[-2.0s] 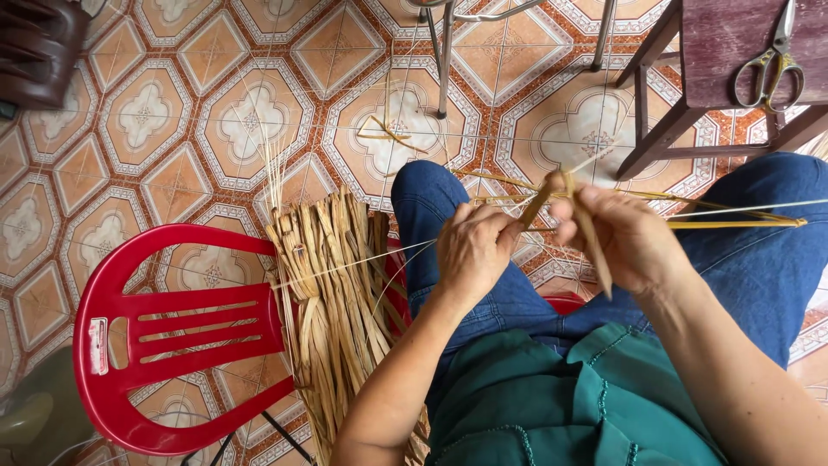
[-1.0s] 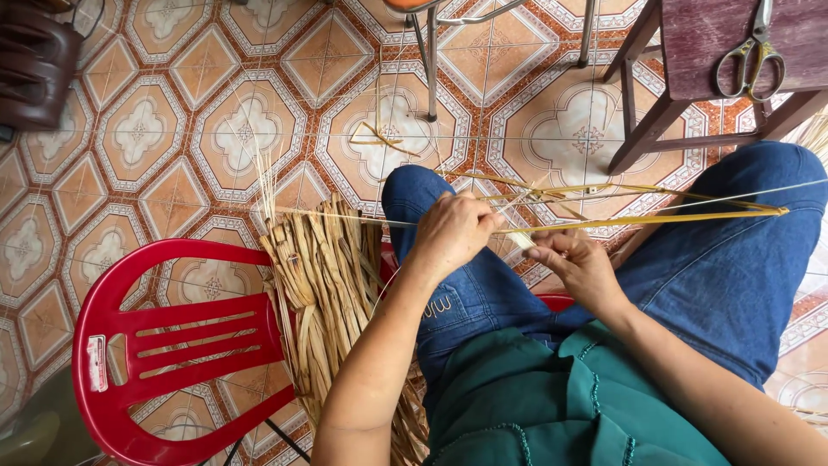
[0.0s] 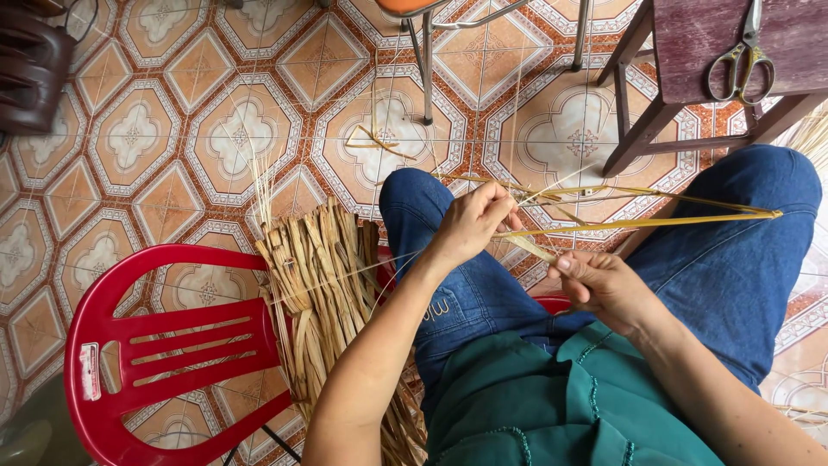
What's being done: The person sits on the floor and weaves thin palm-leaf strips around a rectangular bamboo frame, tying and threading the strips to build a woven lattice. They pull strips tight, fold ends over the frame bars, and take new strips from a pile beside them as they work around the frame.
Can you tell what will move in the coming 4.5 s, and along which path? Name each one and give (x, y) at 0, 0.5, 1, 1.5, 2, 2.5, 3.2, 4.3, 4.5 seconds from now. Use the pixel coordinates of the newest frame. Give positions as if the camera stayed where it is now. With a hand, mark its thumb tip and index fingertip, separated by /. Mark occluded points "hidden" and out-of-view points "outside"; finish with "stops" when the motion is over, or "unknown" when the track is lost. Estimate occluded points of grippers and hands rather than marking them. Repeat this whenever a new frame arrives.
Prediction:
rectangular bamboo frame: (608, 224) (598, 225) (604, 231) (598, 229) (597, 227) (595, 226) (565, 214) (549, 216) (543, 218)
short palm-leaf strip: (533, 249) (534, 209) (538, 237) (582, 269) (544, 215) (549, 168) (564, 167) (553, 157) (551, 158)
bundle of thin pale sticks: (265, 227) (265, 227) (265, 227) (265, 227) (265, 227) (265, 227) (265, 227) (269, 257) (284, 241)
thin pale stick: (420, 251) (427, 252) (431, 251) (426, 251) (428, 254) (427, 251) (445, 245) (435, 239) (432, 238)
left hand: (513, 201)/(512, 210) (527, 227)/(505, 221) (534, 225)/(512, 221) (515, 215)/(507, 207) (532, 235)/(514, 222) (501, 220)/(473, 179) (344, 243)/(342, 231) (284, 315)/(293, 313) (305, 311)/(292, 306)
right hand: (563, 260)/(553, 275) (603, 222)/(571, 225) (535, 246)/(531, 224) (579, 240)/(559, 249) (571, 217)/(570, 209) (535, 222)/(549, 217) (547, 218)/(559, 217) (541, 211)/(552, 213) (540, 212)/(551, 211)

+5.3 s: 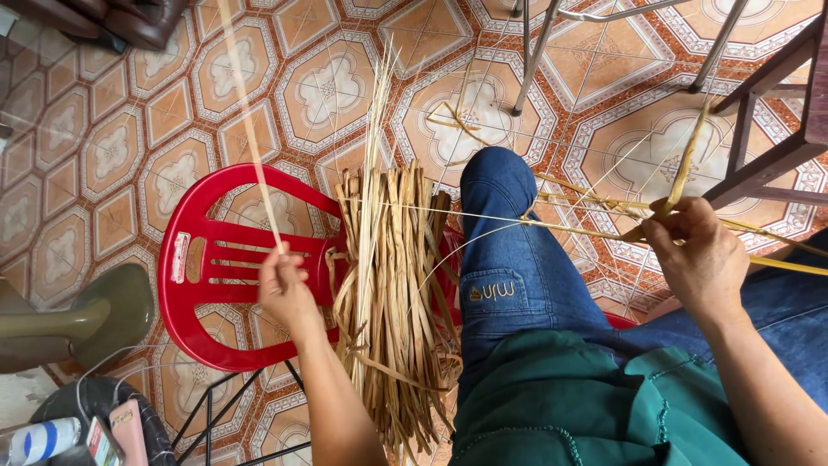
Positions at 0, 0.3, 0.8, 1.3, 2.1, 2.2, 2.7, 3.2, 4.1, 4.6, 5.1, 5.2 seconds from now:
rectangular bamboo frame: (653, 227) (678, 236) (722, 253) (716, 244) (714, 255) (719, 254) (713, 251) (712, 257) (714, 250) (707, 248) (714, 250) (718, 250)
short palm-leaf strip: (683, 168) (725, 199) (788, 315) (704, 183) (637, 266) (647, 269) (662, 223) (645, 261) (714, 306) (668, 233) (660, 256) (671, 261)
thin pale stick: (252, 142) (359, 205) (631, 238) (631, 237) (633, 242) (637, 242) (641, 236) (630, 241) (642, 219) (641, 221) (651, 222) (651, 217)
left hand: (285, 256)/(285, 244) (374, 224)/(374, 202) (615, 237)/(627, 231) (623, 245)/(627, 227) (625, 248)/(632, 240) (626, 250)/(643, 237) (651, 230)/(641, 223) (637, 246)/(644, 245) (666, 197)/(660, 204) (658, 228)/(647, 207) (663, 226)/(654, 219) (663, 227)/(654, 219)
right hand: (648, 222)/(664, 217) (659, 234)/(669, 226) (684, 276)/(696, 276) (672, 206)/(678, 202) (646, 280)/(643, 276) (663, 282)/(646, 285) (736, 261)/(706, 255) (654, 281)/(661, 270) (705, 273)/(679, 277) (731, 261)/(704, 252) (667, 278)/(670, 269) (690, 274)/(681, 281)

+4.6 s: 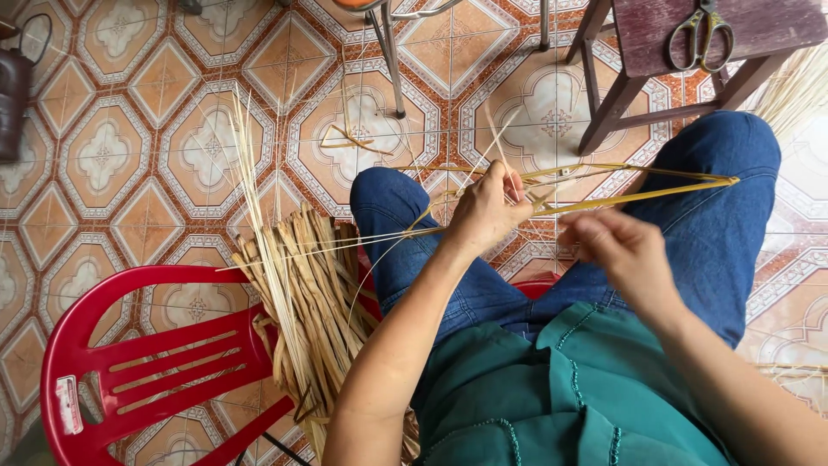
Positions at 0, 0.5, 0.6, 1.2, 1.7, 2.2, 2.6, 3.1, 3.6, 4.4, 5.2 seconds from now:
rectangular bamboo frame: (576, 206) (581, 207) (581, 208) (575, 200) (581, 195) (566, 206) (558, 204) (553, 215) (570, 202) (560, 198) (561, 195)
short palm-leaf strip: (541, 203) (543, 226) (552, 228) (554, 199) (537, 217) (536, 229) (558, 214) (542, 178) (571, 161) (579, 163) (584, 164)
bundle of thin pale sticks: (269, 265) (269, 265) (269, 265) (269, 265) (269, 265) (269, 265) (269, 265) (269, 265) (269, 265) (277, 275) (274, 287)
thin pale stick: (515, 201) (522, 199) (518, 197) (518, 237) (497, 182) (496, 175) (505, 202) hidden hidden (544, 180) (549, 178)
left hand: (531, 202)/(516, 186) (532, 200)/(524, 196) (530, 203)/(522, 197) (531, 218)/(527, 214) (529, 199)/(516, 197) (514, 196)/(502, 176) (518, 195)/(516, 172) (547, 218)/(543, 210) (539, 213)/(531, 211) (293, 326)/(297, 328) (258, 330)/(257, 325)
right hand: (591, 216)/(571, 212) (555, 245)/(556, 234) (570, 235)/(567, 243) (570, 183)/(553, 190) (548, 241)/(548, 221) (541, 243)/(542, 253) (571, 222)/(563, 229) (575, 186)/(557, 195) (551, 213)/(560, 199) (554, 201)/(564, 192) (559, 199)/(564, 190)

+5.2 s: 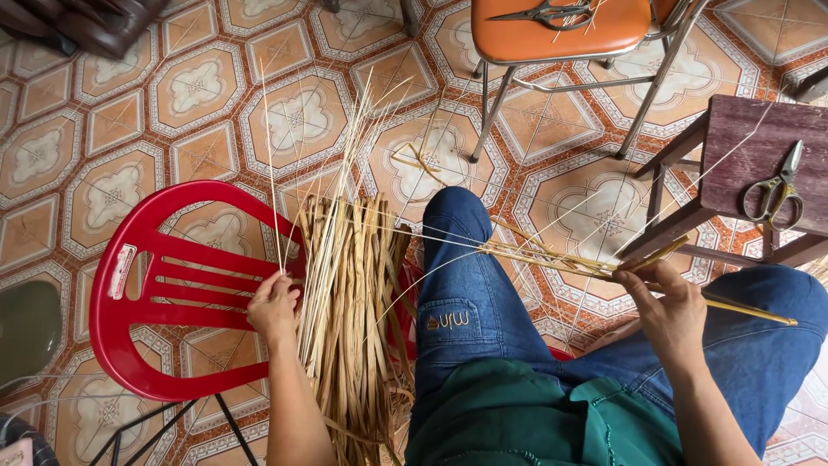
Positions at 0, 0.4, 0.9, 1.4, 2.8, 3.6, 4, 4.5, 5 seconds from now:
rectangular bamboo frame: (621, 273) (623, 276) (630, 287) (639, 287) (633, 287) stops
short palm-leaf strip: (653, 255) (658, 260) (658, 314) (659, 294) (629, 305) (623, 304) (624, 306) (643, 270) (627, 303)
thin pale stick: (272, 175) (215, 159) (506, 282) (556, 275) (547, 269) (546, 275) (541, 271) stops
left hand: (283, 279)/(282, 274) (247, 272)/(246, 261) (582, 286)/(616, 272) (605, 284)/(621, 281) (607, 283)/(606, 277) (617, 278)/(611, 274) (605, 289)/(623, 284) (631, 279)/(619, 281) (628, 281)/(614, 279)
right hand: (619, 276)/(625, 270) (622, 279)/(627, 272) (632, 308)/(646, 304) (661, 288)/(661, 282) (636, 318)/(639, 308) (619, 323)/(623, 311) (629, 320)/(632, 316) (679, 307)/(651, 302) (632, 310)/(632, 309)

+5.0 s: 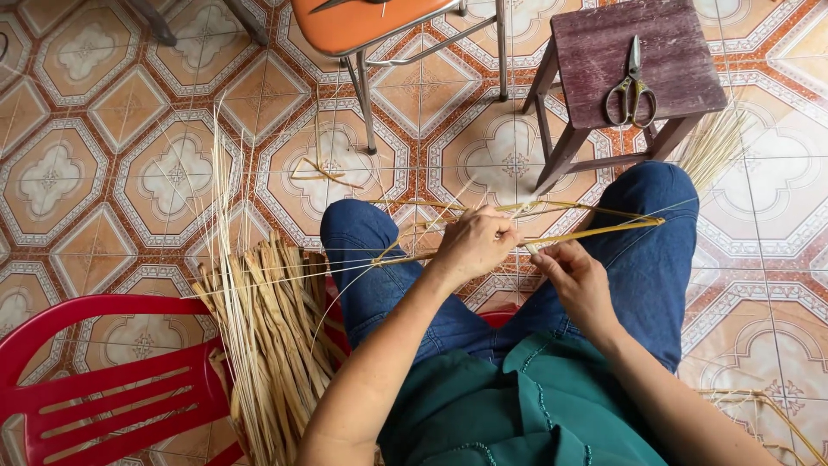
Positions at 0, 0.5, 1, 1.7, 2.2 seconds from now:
short palm-leaf strip: (533, 250) (540, 255) (543, 252) (543, 247) (545, 237)
thin pale stick: (440, 256) (449, 255) (457, 249) (453, 250) (450, 273)
left hand: (522, 232)/(512, 233) (557, 235)/(551, 243) (562, 232)/(554, 241) (544, 210)/(539, 219) (540, 239)/(524, 226)
right hand: (538, 256)/(540, 253) (547, 268)/(544, 271) (554, 260)/(550, 272) (557, 256)/(556, 270) (560, 229)/(553, 236)

